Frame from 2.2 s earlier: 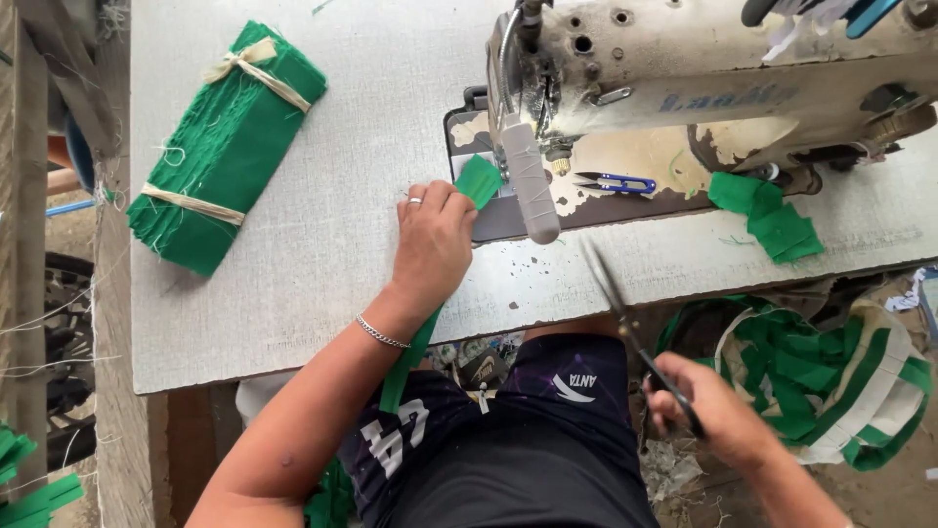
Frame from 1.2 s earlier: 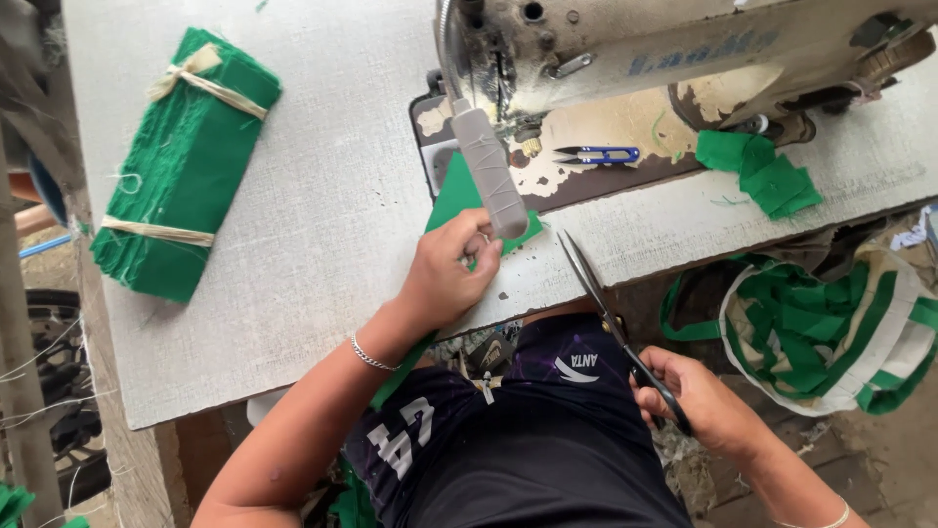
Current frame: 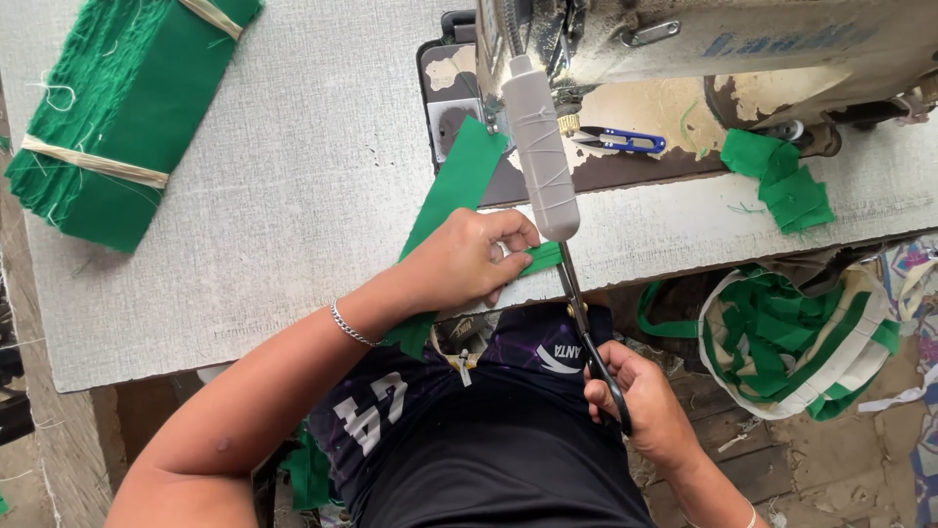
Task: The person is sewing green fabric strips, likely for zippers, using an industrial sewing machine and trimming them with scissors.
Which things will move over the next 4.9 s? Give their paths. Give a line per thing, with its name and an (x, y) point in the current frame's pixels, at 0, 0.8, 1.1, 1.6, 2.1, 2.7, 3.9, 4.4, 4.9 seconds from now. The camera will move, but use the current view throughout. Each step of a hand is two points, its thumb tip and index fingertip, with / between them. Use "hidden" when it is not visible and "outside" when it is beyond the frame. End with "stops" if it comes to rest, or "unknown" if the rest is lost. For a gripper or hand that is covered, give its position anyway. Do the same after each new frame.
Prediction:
large black-handled scissors: (583, 326) (580, 320) (588, 319) (610, 308) (589, 308) (585, 305) (754, 159) stops
green zipper tape: (531, 261) (535, 258) (537, 256) (529, 244) (533, 247) (533, 249) (415, 238) (461, 319) (461, 278)
left hand: (526, 259)/(531, 257) (525, 257)/(527, 257) (523, 253)/(519, 254) (521, 242)/(518, 237) (519, 250)/(530, 243) (520, 251)/(530, 245) (384, 118)/(397, 98) (442, 295)/(432, 303) (449, 176)/(449, 151)
right hand: (577, 382)/(587, 381) (573, 386)/(593, 385) (584, 384)/(598, 383) (606, 377)/(616, 365) (588, 373)/(602, 369) (585, 377)/(606, 374) (422, 308)/(421, 263) (437, 423)/(487, 312) (463, 340)/(449, 362)

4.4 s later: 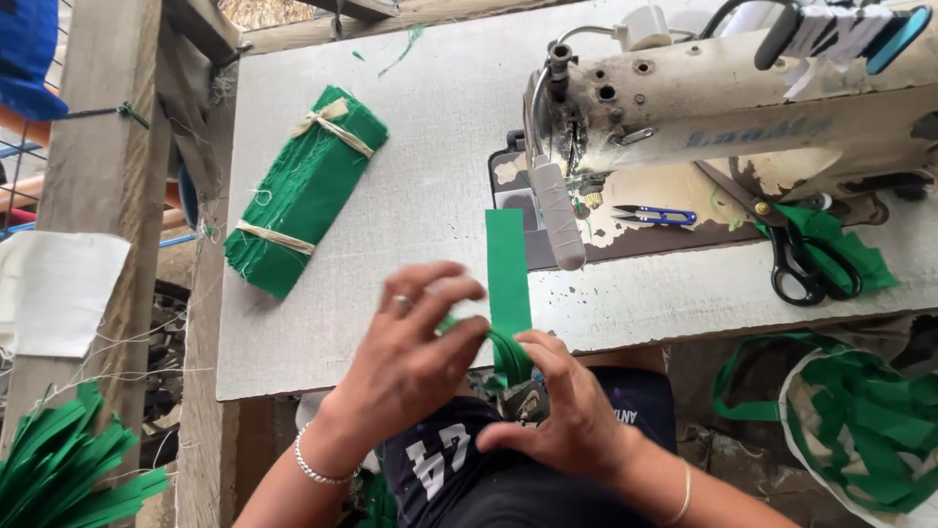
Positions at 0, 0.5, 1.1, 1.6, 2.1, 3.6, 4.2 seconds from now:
green fabric strip: (509, 290) (509, 290) (514, 296) (542, 291) (537, 292) stops
green zipper tape: (503, 349) (511, 331) (529, 336) (561, 341) (551, 318) (546, 307) (544, 304)
left hand: (486, 324)/(479, 328) (503, 249)/(503, 231) (524, 293)/(514, 255) (550, 288)/(541, 249) (542, 290)/(535, 249) (541, 273)/(536, 237) (540, 266)/(535, 230)
right hand: (483, 448)/(525, 348) (512, 387)/(500, 407) (526, 384)/(510, 400) (555, 310)/(550, 276) (551, 318)/(547, 277) (561, 330)/(553, 294) (545, 283)/(551, 246)

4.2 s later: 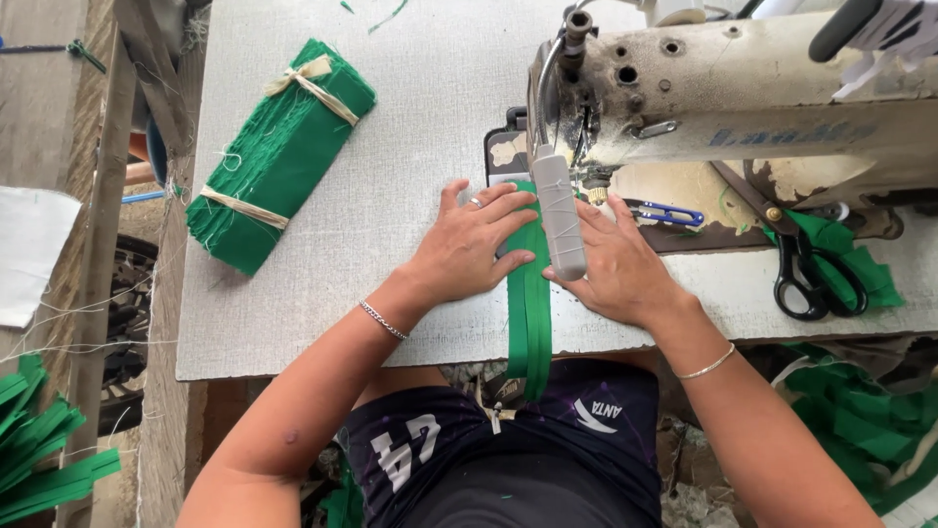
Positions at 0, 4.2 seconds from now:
green zipper tape: (538, 296) (545, 314)

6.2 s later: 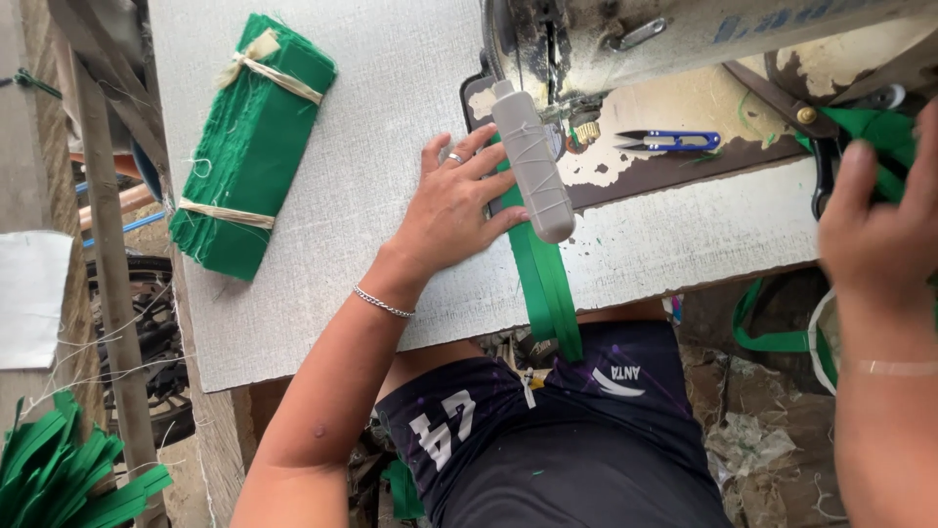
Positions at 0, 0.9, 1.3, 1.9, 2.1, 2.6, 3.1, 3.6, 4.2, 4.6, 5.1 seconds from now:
green fabric strip: (531, 255) (522, 232) (529, 247) (524, 245) (522, 247) (523, 257) (540, 253) (538, 203) (529, 143) (494, 112) (491, 110)
green zipper tape: (551, 270) (551, 283) (551, 286) (546, 278) (546, 284) (548, 296) (559, 299) (548, 248) (534, 224) (509, 144) (514, 148)
left hand: (528, 209)/(527, 175) (530, 372)/(515, 338) (552, 349)/(563, 357) (557, 346)/(560, 347) (560, 344)/(562, 351) (527, 298)/(514, 274) (542, 306)/(555, 266) (528, 232)/(537, 202) (519, 224)/(525, 201) (519, 208)/(511, 218) (530, 222)/(536, 211)
right hand: (845, 166)/(889, 138) (576, 408)/(584, 414) (574, 414)/(581, 426) (592, 369)/(591, 360) (575, 347)/(567, 331) (576, 371)/(565, 356) (579, 363)/(569, 347) (555, 281)/(549, 271) (531, 197)/(536, 198) (547, 202)/(547, 192) (550, 241)/(544, 209)

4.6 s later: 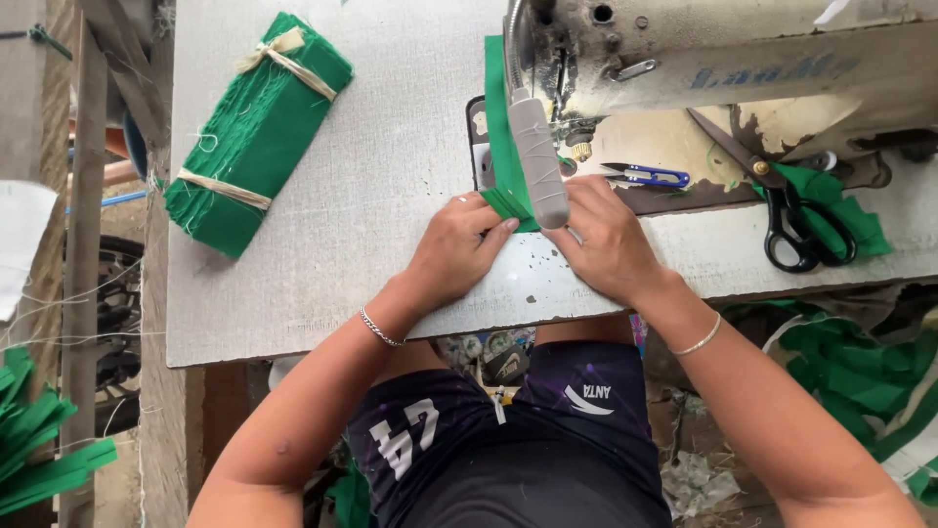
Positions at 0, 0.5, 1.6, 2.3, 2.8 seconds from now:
green fabric strip: (501, 135) (500, 133) (499, 105) (493, 97) (489, 98)
green zipper tape: (513, 164) (517, 169) (516, 127) (509, 139) (509, 152)
left hand: (515, 224)/(506, 232) (524, 237)/(530, 229) (509, 189)/(504, 199) (514, 184)/(508, 184) (506, 186)/(502, 198)
right hand: (541, 221)/(542, 213) (540, 257)/(538, 228) (549, 202)/(560, 199) (556, 185)/(557, 187) (559, 189)/(561, 197)

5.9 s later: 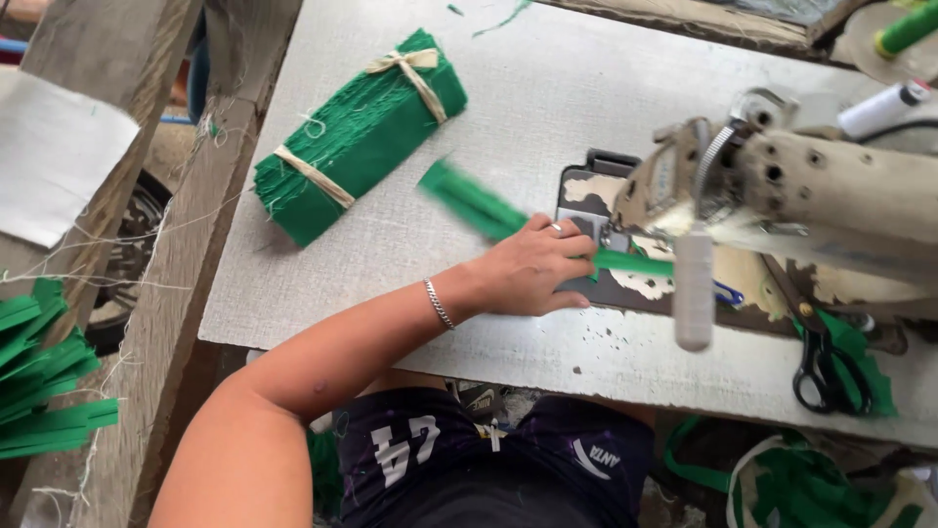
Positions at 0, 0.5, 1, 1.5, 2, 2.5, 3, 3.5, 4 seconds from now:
blue thread snips: (721, 292) (721, 292) (721, 292) (690, 282) (553, 319) (635, 316) (721, 312) stops
green fabric strip: (495, 214) (457, 291) (388, 366) (468, 376) (493, 346) (498, 351) (509, 337) (498, 333) (505, 351)
green zipper tape: (564, 251) (552, 289) (492, 371) (476, 326) (501, 313) (504, 315) (489, 286) (457, 312) (467, 331)
left hand: (589, 304)/(583, 270) (582, 297)/(573, 308) (485, 359)/(527, 365) (505, 303)/(506, 312) (494, 299)/(501, 289) (500, 308)/(504, 295) (479, 290)/(421, 239) (427, 324)/(397, 286) (456, 381)/(463, 350)

